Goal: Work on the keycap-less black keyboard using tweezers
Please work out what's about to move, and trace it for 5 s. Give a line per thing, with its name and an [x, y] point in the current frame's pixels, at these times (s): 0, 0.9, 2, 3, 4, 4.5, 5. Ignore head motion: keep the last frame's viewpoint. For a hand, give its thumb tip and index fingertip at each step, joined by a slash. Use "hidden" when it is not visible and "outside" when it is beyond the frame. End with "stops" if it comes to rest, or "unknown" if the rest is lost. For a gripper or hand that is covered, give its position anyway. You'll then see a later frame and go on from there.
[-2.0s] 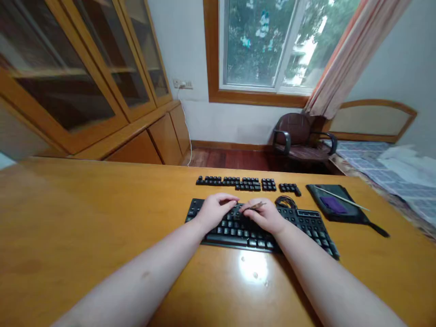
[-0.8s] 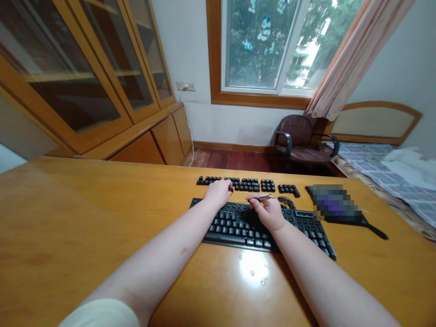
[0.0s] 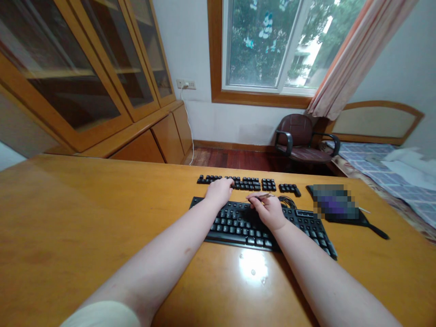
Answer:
metal tweezers: [260, 196] [245, 215] [246, 211] [256, 201] [251, 203] stops
black keycap: hidden hidden hidden [240, 209] [234, 206] [222, 190] [224, 189]
left hand: [232, 189]/[233, 185] [239, 221]/[237, 218] [237, 219]/[236, 216] [238, 217]/[239, 210] [237, 211]/[239, 205] [223, 195]/[225, 186] [224, 194]/[224, 190]
right hand: [251, 198]/[246, 200] [238, 222]/[233, 222] [238, 217]/[235, 218] [246, 204]/[242, 207] stops

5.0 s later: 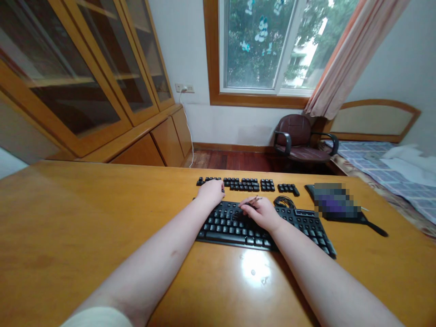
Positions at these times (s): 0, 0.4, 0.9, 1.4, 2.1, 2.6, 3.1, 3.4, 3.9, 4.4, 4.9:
metal tweezers: [251, 201] [251, 201] [251, 200] [250, 200] [247, 198] [243, 202] [247, 199] [242, 201] [241, 209] [240, 208] [249, 200]
left hand: [223, 195]/[223, 191] [224, 190]/[224, 188] [225, 190]/[225, 188] [225, 189]/[227, 187] [229, 206]/[229, 205] [230, 222]/[231, 213] [232, 221]/[233, 214] [231, 220]/[231, 214] [232, 220]/[232, 216] [233, 219]/[232, 217] [232, 216]/[235, 209]
right hand: [242, 206]/[239, 209] [242, 206]/[239, 210] [242, 205]/[240, 211] [241, 205]/[240, 210] [240, 203]/[239, 211] [237, 208]/[239, 218] [239, 204]/[241, 216] [235, 208]/[237, 215] [235, 215]/[232, 219] [236, 212]/[237, 220] [242, 204]/[242, 216]

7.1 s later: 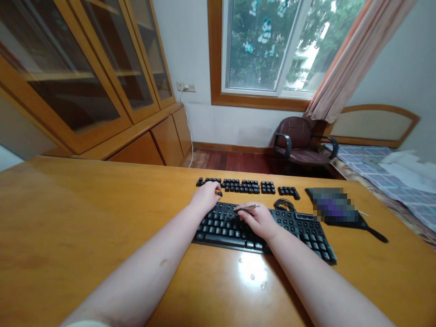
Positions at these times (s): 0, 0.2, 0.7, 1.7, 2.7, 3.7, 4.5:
left hand: [219, 196]/[220, 191] [219, 196]/[220, 195] [218, 191]/[221, 190] [220, 189]/[223, 186] [225, 223]/[226, 212] stops
right hand: [239, 211]/[233, 213] [239, 211]/[233, 213] [238, 211]/[233, 212] [238, 211]/[233, 211] [236, 209]/[236, 221] [237, 206]/[237, 216] [234, 210]/[235, 219]

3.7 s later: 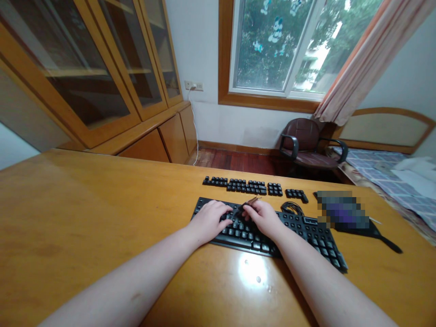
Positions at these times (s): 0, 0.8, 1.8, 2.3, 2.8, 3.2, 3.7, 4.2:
metal tweezers: [249, 203] [249, 204] [247, 206] [248, 216] [249, 208] [246, 206] [248, 204] [250, 212]
right hand: [244, 206]/[244, 216] [241, 210]/[241, 219] [240, 211]/[241, 221] [242, 221]/[238, 221] [241, 213]/[241, 219] [240, 211]/[241, 219] [240, 208]/[241, 220] [241, 218]/[238, 223]

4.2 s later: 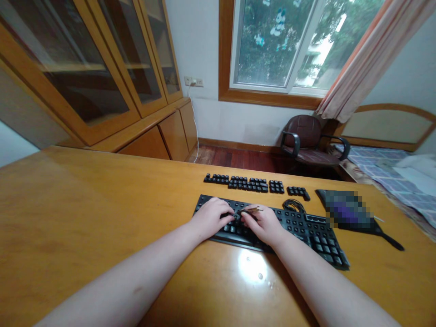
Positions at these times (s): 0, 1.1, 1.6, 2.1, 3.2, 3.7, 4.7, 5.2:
metal tweezers: [251, 210] [247, 202] [241, 204] [243, 203] [251, 202] [248, 207] stops
black keycap: hidden hidden hidden hidden [237, 213] [233, 211] [225, 204] [224, 192]
left hand: [234, 219]/[235, 216] [222, 212]/[231, 209] [230, 218]/[233, 213] [231, 217]/[232, 215] [234, 218]/[236, 212] [232, 214]/[235, 206] [224, 204]/[231, 203] [224, 190]/[228, 188]
right hand: [242, 215]/[239, 220] [241, 208]/[240, 216] [238, 210]/[237, 213] [238, 212]/[241, 220] [243, 210]/[243, 217] [241, 213]/[235, 214] [242, 214]/[235, 212] [243, 213]/[234, 211]

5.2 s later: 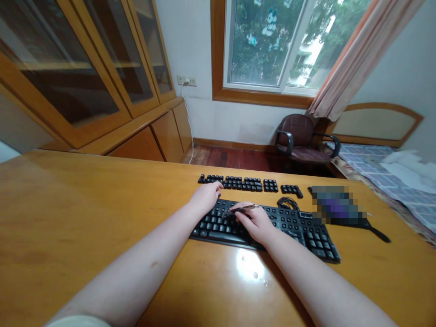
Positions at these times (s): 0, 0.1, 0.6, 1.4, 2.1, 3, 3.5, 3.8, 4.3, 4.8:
metal tweezers: [245, 208] [246, 207] [245, 208] [245, 207] [244, 207] [244, 204] [244, 199] [240, 202] [240, 201] [241, 196]
black keyboard: [259, 228] [259, 228] [259, 228] [259, 228] [259, 228] [259, 228] [259, 228] [259, 228] [259, 226] [267, 232]
left hand: [220, 190]/[223, 188] [220, 193]/[223, 192] [216, 189]/[221, 189] [215, 191]/[218, 193] [216, 190]/[220, 188] [216, 190]/[218, 187] [216, 190]/[219, 185] [217, 190]/[220, 187] [213, 190]/[206, 192] [219, 194]/[214, 195]
right hand: [239, 213]/[229, 211] [238, 213]/[230, 212] [238, 213]/[230, 212] [238, 213]/[230, 213] [238, 213]/[230, 212] [237, 213]/[231, 209] [237, 209]/[235, 202] [235, 210]/[233, 206] [234, 209]/[234, 212] [238, 208]/[236, 210]

